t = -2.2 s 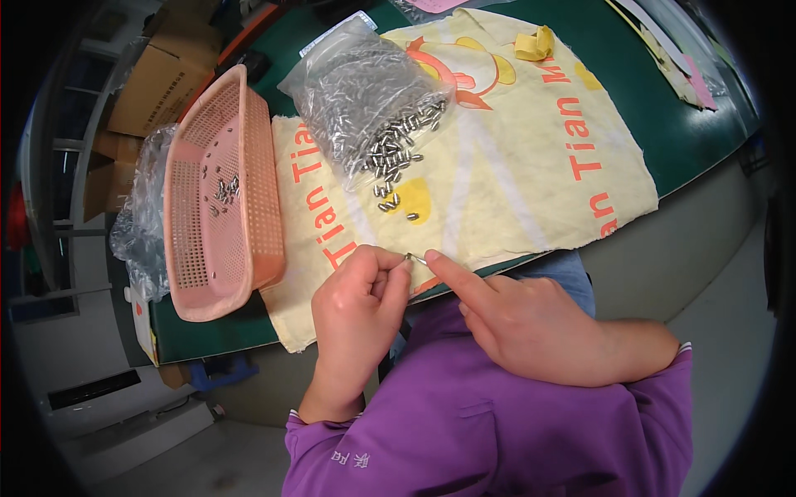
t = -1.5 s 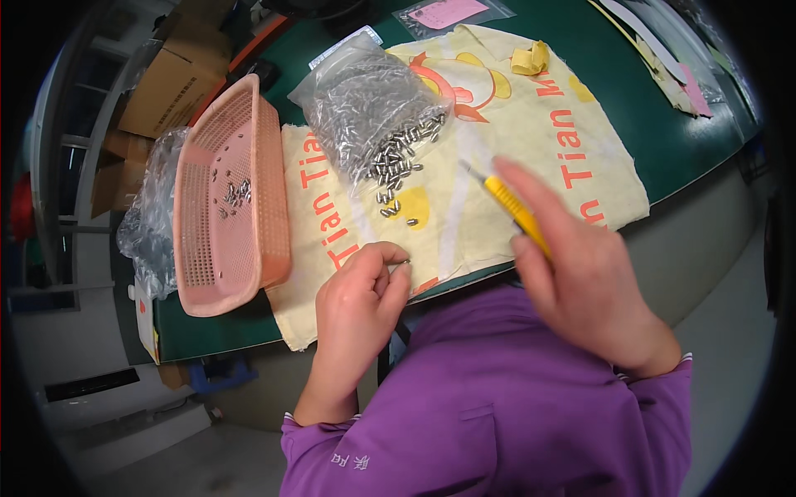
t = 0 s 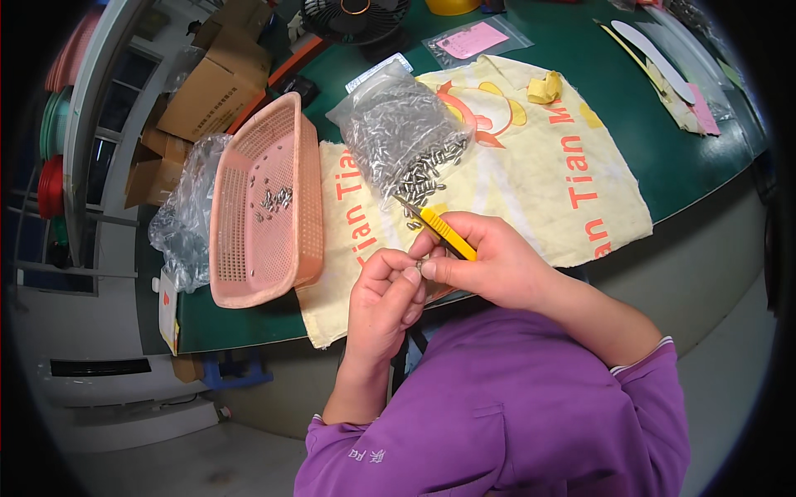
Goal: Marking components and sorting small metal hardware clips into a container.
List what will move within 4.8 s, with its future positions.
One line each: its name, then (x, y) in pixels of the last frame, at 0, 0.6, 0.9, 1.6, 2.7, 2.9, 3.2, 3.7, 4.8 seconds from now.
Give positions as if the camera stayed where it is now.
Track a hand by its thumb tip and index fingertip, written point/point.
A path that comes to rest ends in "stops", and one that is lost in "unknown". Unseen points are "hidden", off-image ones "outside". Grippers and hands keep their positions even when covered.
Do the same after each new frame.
yellow utility knife: (444, 231) (446, 229) (461, 215) (452, 292) (423, 277) (505, 222) (559, 146) stops
handful of small metal clips: hidden hidden hidden hidden hidden (367, 296) (372, 280) (376, 266) (378, 261)
left hand: (411, 269)/(414, 266) (414, 268)/(415, 260) (399, 262)/(408, 256) (410, 285)/(403, 276) (412, 287)/(404, 285) (388, 280)/(385, 273) (363, 272)/(368, 268) (387, 264)/(392, 247) (395, 255)/(402, 246)
right hand: (424, 268)/(416, 254) (428, 270)/(421, 253) (440, 254)/(432, 237) (473, 322)/(452, 274) (477, 331)/(448, 282) (516, 252)/(497, 197) (504, 205)/(483, 180) (421, 232)/(412, 220) (417, 236)/(404, 218)

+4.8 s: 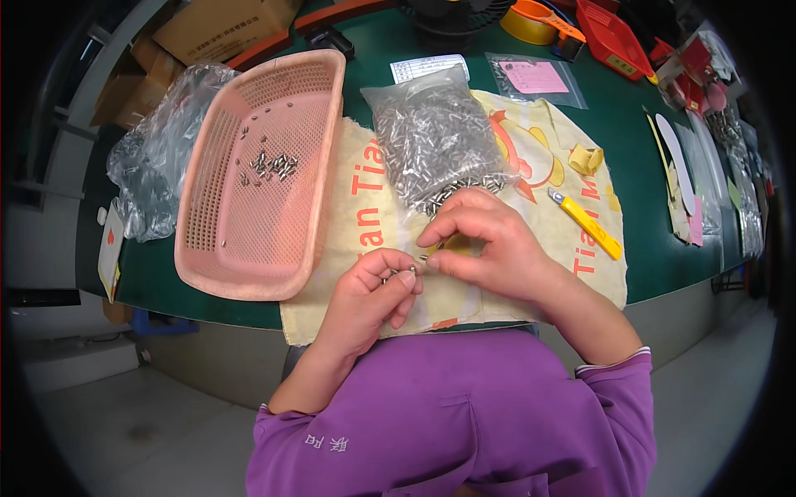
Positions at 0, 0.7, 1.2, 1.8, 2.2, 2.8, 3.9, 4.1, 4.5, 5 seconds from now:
handful of small metal clips: (388, 276) (380, 269) (379, 268) (397, 277) (400, 276) (405, 279) (402, 271) (402, 272) (415, 278) (404, 281)
small metal clip: hidden hidden hidden hidden (441, 244) (430, 272) hidden hidden hidden hidden
small metal clip: hidden hidden hidden hidden hidden hidden (431, 249) (427, 264) (418, 264) (405, 261)
left hand: (409, 275)/(415, 266) (394, 272)/(399, 256) (397, 267)/(397, 255) (419, 276)/(419, 264) (421, 280)/(415, 266) (429, 277)/(431, 271) (418, 276)/(421, 261) (418, 271)/(421, 260) (414, 266)/(421, 260) (396, 254)/(413, 261)
right hand: (437, 263)/(431, 243) (441, 260)/(435, 253) (439, 261)/(433, 252) (431, 272)/(420, 260) (463, 240)/(456, 233) (440, 272)/(434, 261) (444, 251)/(443, 240) (441, 266)/(440, 250) (441, 262)/(438, 245) (451, 241)/(449, 230)

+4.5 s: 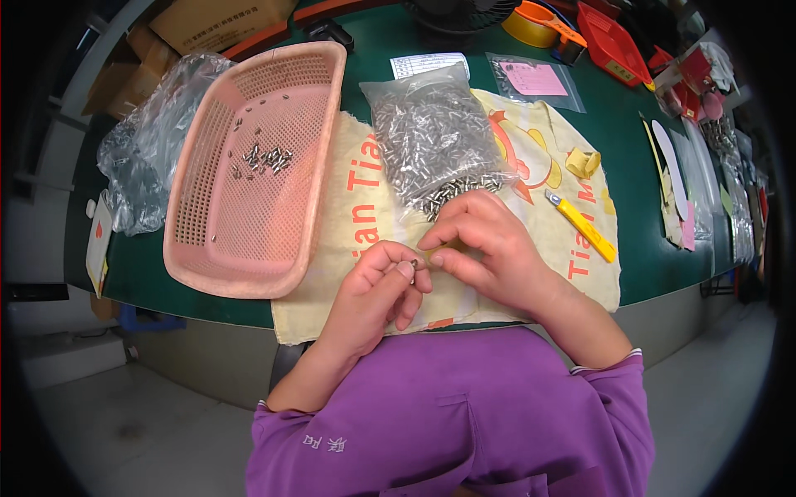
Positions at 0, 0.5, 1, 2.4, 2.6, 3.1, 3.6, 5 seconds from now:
handful of small metal clips: (410, 277) (399, 280) (398, 265) (399, 264) (399, 266) (407, 271) (414, 275) (408, 278)
small metal clip: hidden hidden hidden hidden (435, 253) (422, 264) hidden hidden
left hand: (410, 266)/(416, 259) (392, 253)/(409, 260) (398, 263)/(407, 253) (406, 268)/(414, 253) (415, 265)/(420, 250) (413, 262)/(424, 264) (408, 263)/(421, 257) (405, 250)/(420, 257)
right hand: (438, 261)/(435, 245) (448, 241)/(447, 229) (454, 246)/(450, 237) (457, 246)/(454, 237) (447, 255)/(443, 243) (451, 237)/(442, 223) (464, 236)/(462, 225) (462, 218)/(455, 208)

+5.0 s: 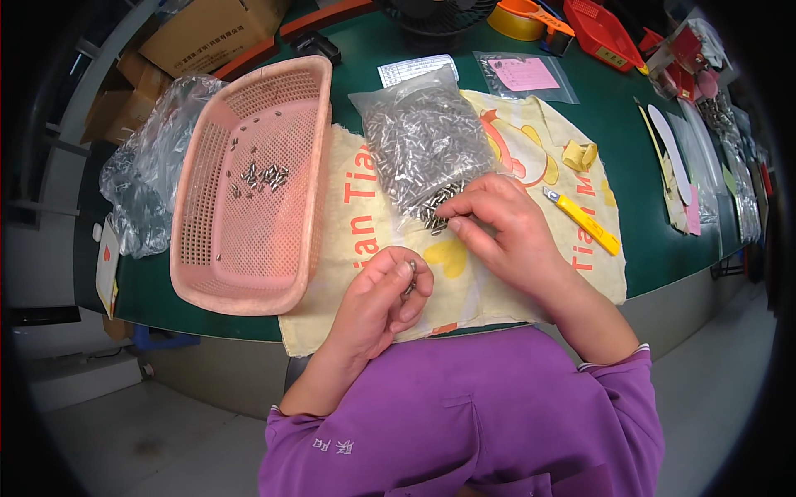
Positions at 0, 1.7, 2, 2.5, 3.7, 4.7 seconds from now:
handful of small metal clips: (409, 286) (407, 289) (408, 282) (402, 273) stops
small metal clip: hidden hidden (443, 234) (425, 270) hidden hidden
right hand: (460, 223)/(451, 213) (457, 230)/(453, 218) (457, 236)/(455, 230) (434, 273)/(432, 260) (443, 254)/(444, 240) (472, 227)/(471, 218)

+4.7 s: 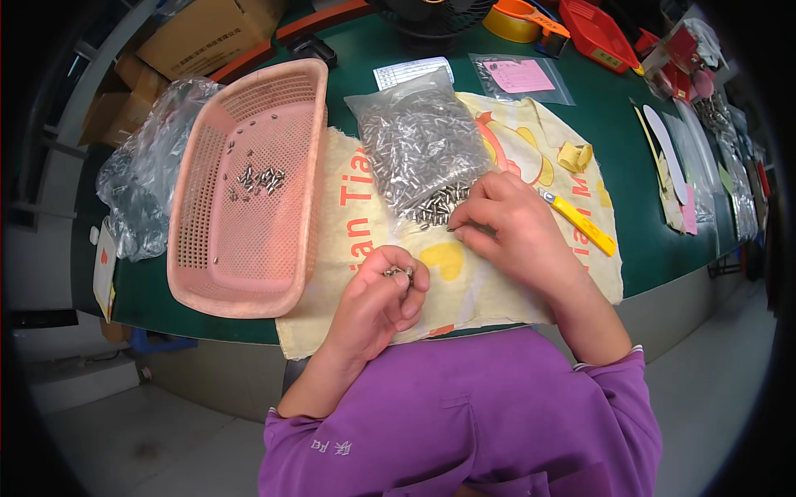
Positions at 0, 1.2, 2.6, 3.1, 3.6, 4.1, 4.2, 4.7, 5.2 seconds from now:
handful of small metal clips: (398, 273) (398, 273) (398, 273) (393, 282) (397, 276) (396, 279) (401, 292) (401, 284) (250, 264)
small metal clip: hidden hidden (423, 253) (423, 255) (418, 270) (413, 267) (410, 266) hidden hidden
left hand: (401, 268)/(409, 264) (408, 271)/(415, 265) (406, 268)/(415, 264) (397, 265)/(406, 263) (417, 277)/(415, 263) (405, 269)/(416, 262) (404, 265)/(415, 263) (393, 258)/(410, 260) (271, 260)/(276, 244)
right hand: (468, 229)/(467, 220) (481, 208)/(482, 201) (442, 247)/(436, 232) (436, 260)/(432, 248) (431, 273)/(425, 257) (434, 269)/(432, 252) (438, 259)/(436, 242) (465, 229)/(456, 216) (474, 217)/(467, 204)

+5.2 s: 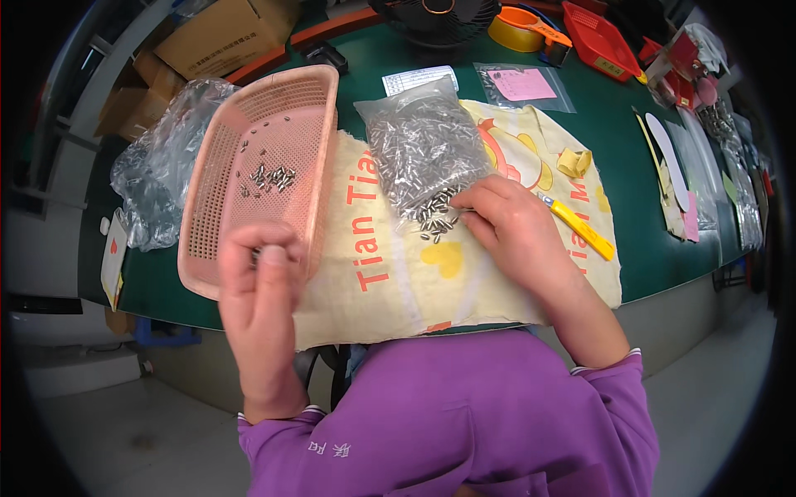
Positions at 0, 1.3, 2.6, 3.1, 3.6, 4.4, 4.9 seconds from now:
handful of small metal clips: (257, 256) (269, 182) stops
small metal clip: hidden hidden (458, 247) (448, 239) (438, 239) hidden hidden
left hand: (277, 248)/(282, 234) (425, 272)/(401, 214) (450, 249)/(450, 241) (439, 239)/(452, 241) (439, 237)/(446, 233) (441, 239)/(448, 240) (443, 242)/(452, 237)
right hand: (472, 218)/(466, 205) (443, 236)/(422, 217) (468, 253)/(468, 238) (480, 233)/(477, 222) (475, 237)/(474, 227) (472, 250)/(471, 242) (466, 239)/(466, 226)

